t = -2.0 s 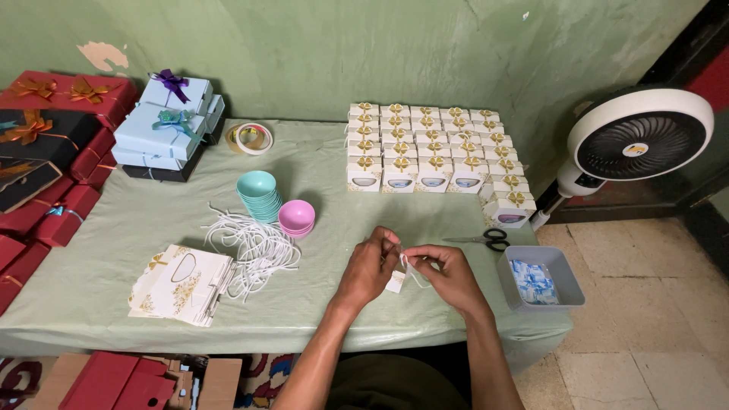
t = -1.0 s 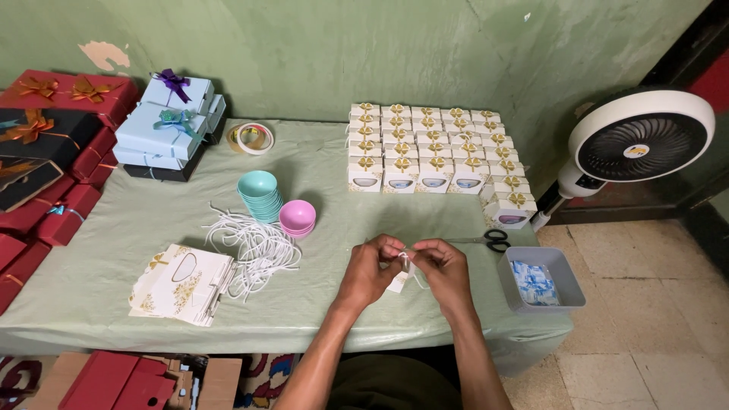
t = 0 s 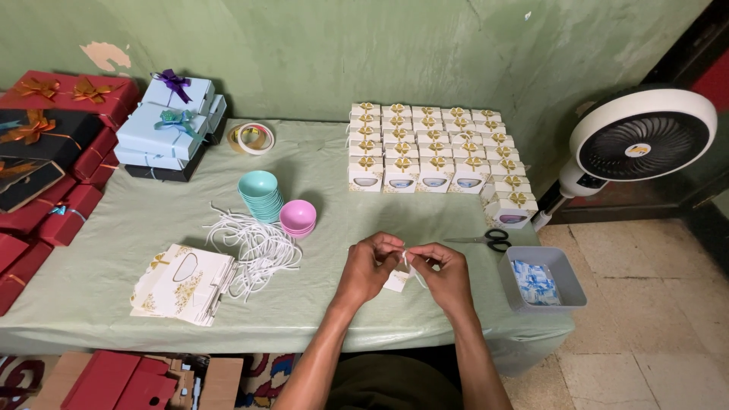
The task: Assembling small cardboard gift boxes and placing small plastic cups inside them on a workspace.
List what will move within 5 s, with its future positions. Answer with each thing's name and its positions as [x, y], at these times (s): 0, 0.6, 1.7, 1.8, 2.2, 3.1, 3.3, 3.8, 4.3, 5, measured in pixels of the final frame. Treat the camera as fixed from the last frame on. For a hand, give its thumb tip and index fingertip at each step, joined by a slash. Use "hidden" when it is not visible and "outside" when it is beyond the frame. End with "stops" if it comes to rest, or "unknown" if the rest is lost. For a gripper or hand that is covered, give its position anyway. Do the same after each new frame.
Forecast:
white cord: [411, 266] [406, 260] [398, 250] stops
left hand: [398, 257]/[404, 247] [397, 254]/[398, 249] [391, 249]/[385, 249] [389, 249]/[384, 250] [390, 249]/[385, 251] [390, 250]/[385, 251] [390, 250]/[383, 253] [387, 250]/[381, 254] [400, 253]/[391, 236] [391, 248]/[391, 240]

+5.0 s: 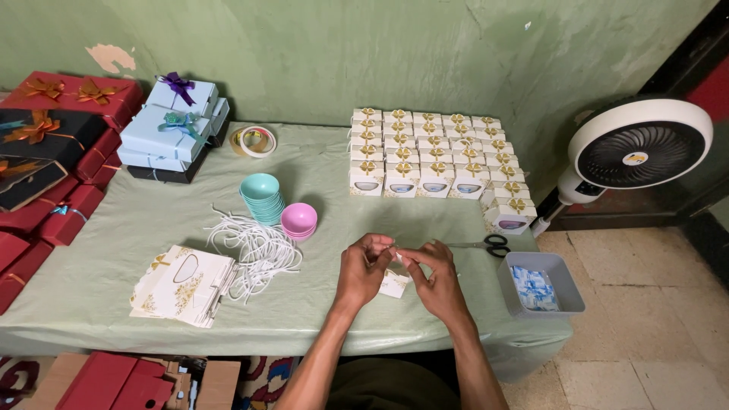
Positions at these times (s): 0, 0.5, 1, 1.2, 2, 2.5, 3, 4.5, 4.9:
white and gold gift box: [394, 280] [394, 279] [392, 279] [393, 280] [389, 275] [389, 271] [387, 267] [376, 248] [368, 250]
white cord: [398, 254] [398, 254] [396, 256] [398, 257] [408, 274] [432, 262] [437, 283] [405, 292] [399, 280]
left hand: [392, 251]/[392, 244] [392, 251]/[394, 245] [391, 252]/[395, 246] [390, 252]/[396, 247] [389, 252]/[389, 248] [391, 251]/[388, 249] [381, 273]/[386, 263] [383, 268]/[382, 266] [372, 275]/[370, 271]
right hand: [407, 261]/[397, 254] [408, 262]/[395, 253] [406, 262]/[393, 252] [409, 261]/[394, 252] [412, 280]/[415, 269] [452, 263]/[455, 259] [464, 279]/[460, 268] [420, 313]/[417, 298] [414, 300]/[402, 296]

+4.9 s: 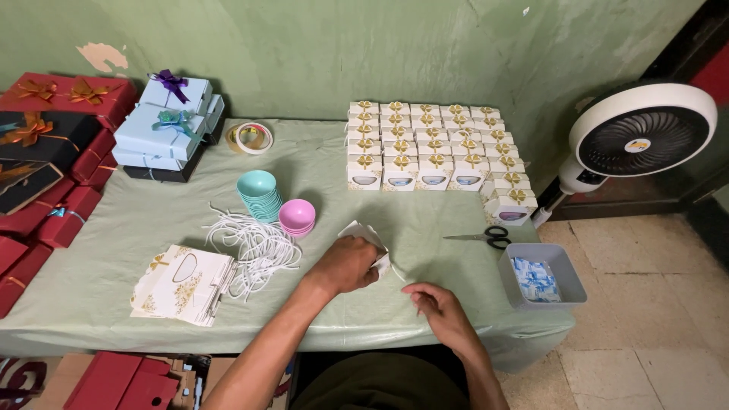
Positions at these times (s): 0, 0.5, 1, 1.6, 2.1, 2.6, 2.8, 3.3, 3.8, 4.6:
white and gold gift box: [368, 246] [386, 278] [395, 271] [392, 269] [390, 267] [392, 266] [392, 265] [396, 266] stops
white cord: [400, 276] [408, 270] [410, 268] [398, 268] [396, 269] [397, 267] [399, 265] [404, 259] [412, 255] [416, 257]
left hand: [373, 271]/[370, 267] [380, 273]/[367, 271] [385, 267]/[394, 270] [387, 270]/[385, 275] [391, 267]/[373, 278] [392, 270]/[387, 279] [391, 269]/[394, 276] [386, 267]/[404, 259] [398, 270]/[412, 263] [404, 269]/[404, 272]
right hand: [415, 296]/[403, 292] [421, 280]/[414, 272] [411, 269]/[410, 267] [403, 273]/[406, 260] [399, 275]/[403, 267] [401, 277]/[404, 263] [401, 277]/[402, 266] [409, 272]/[410, 262] [412, 273]/[418, 264] [416, 275]/[424, 268]

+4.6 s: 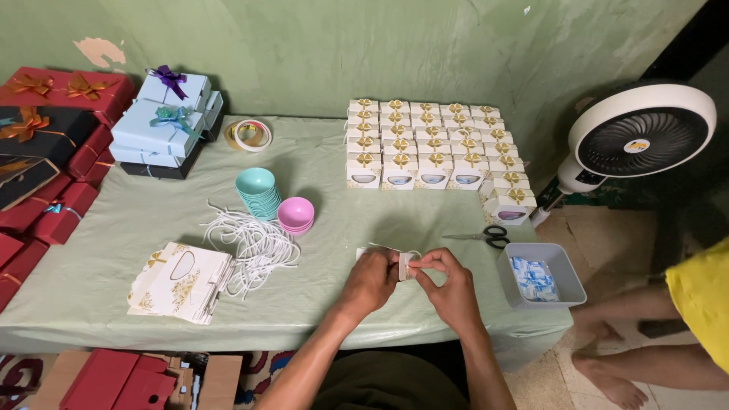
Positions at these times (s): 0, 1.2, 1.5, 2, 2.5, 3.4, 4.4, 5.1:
white and gold gift box: [399, 265] [398, 265] [395, 267] [392, 261] [390, 265] [386, 260] [391, 274] [382, 266]
white cord: [413, 255] [424, 267] [407, 261] hidden hidden [401, 260] [392, 251] [400, 266]
left hand: [401, 268]/[401, 270] [395, 265]/[392, 269] [391, 264]/[388, 267] [396, 266]/[394, 268] [399, 274]/[396, 276] [400, 276]/[397, 279] [393, 263]/[393, 267] [351, 228]/[359, 253]
right hand: [414, 274]/[421, 266] [410, 267]/[418, 253] [411, 269]/[414, 255] [406, 257]/[414, 244] [403, 259]/[405, 247] [404, 256]/[406, 248] [397, 276]/[399, 259] [403, 270]/[402, 258]

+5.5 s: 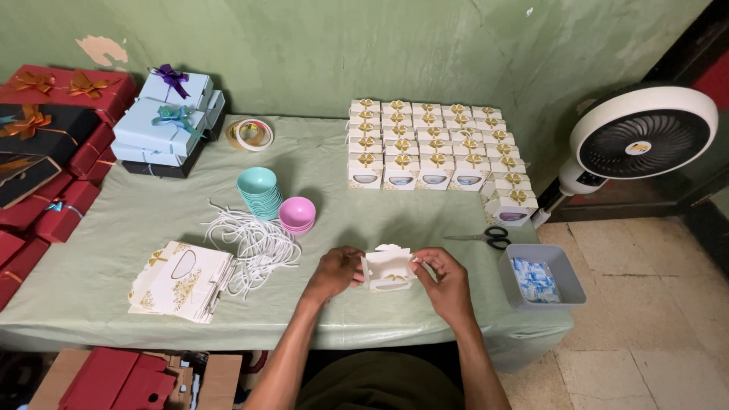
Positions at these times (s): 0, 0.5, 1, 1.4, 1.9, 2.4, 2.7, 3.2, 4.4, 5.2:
white and gold gift box: [388, 269] [393, 272] [390, 272] [386, 274] [393, 278] stops
left hand: [360, 257]/[364, 255] [366, 274]/[365, 261] [360, 262]/[364, 250] [376, 239]/[374, 232] [391, 260]/[396, 254] [397, 273]/[404, 263] [399, 265]/[404, 261] [394, 251]/[398, 249] [400, 275]/[403, 261] [398, 263]/[402, 256]
right hand: [412, 267]/[415, 257] [417, 266]/[423, 257] [411, 270]/[414, 258] [408, 268]/[411, 256] [409, 271]/[411, 254] [405, 272]/[411, 250] [402, 274]/[412, 250] [409, 273]/[415, 251] [410, 265]/[407, 259] [405, 274]/[401, 265]

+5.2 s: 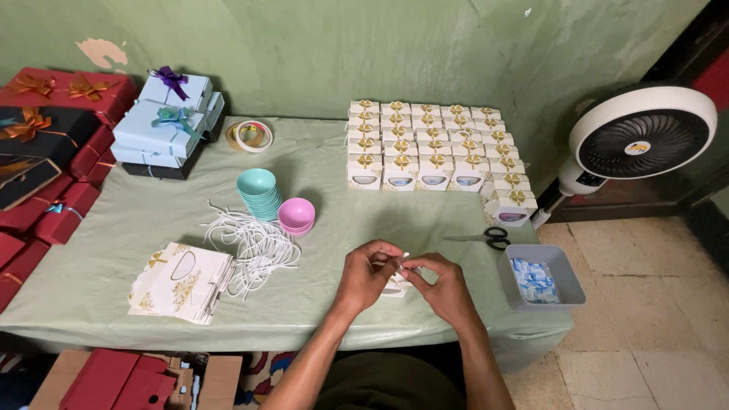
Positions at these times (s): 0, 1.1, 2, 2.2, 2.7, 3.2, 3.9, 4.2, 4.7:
left hand: [397, 263]/[402, 255] [392, 268]/[391, 262] [395, 272]/[399, 262] [395, 272]/[401, 263] [395, 270]/[405, 263] [397, 267]/[406, 260] [399, 270]/[404, 260] [397, 266]/[396, 261] [392, 261]/[387, 260]

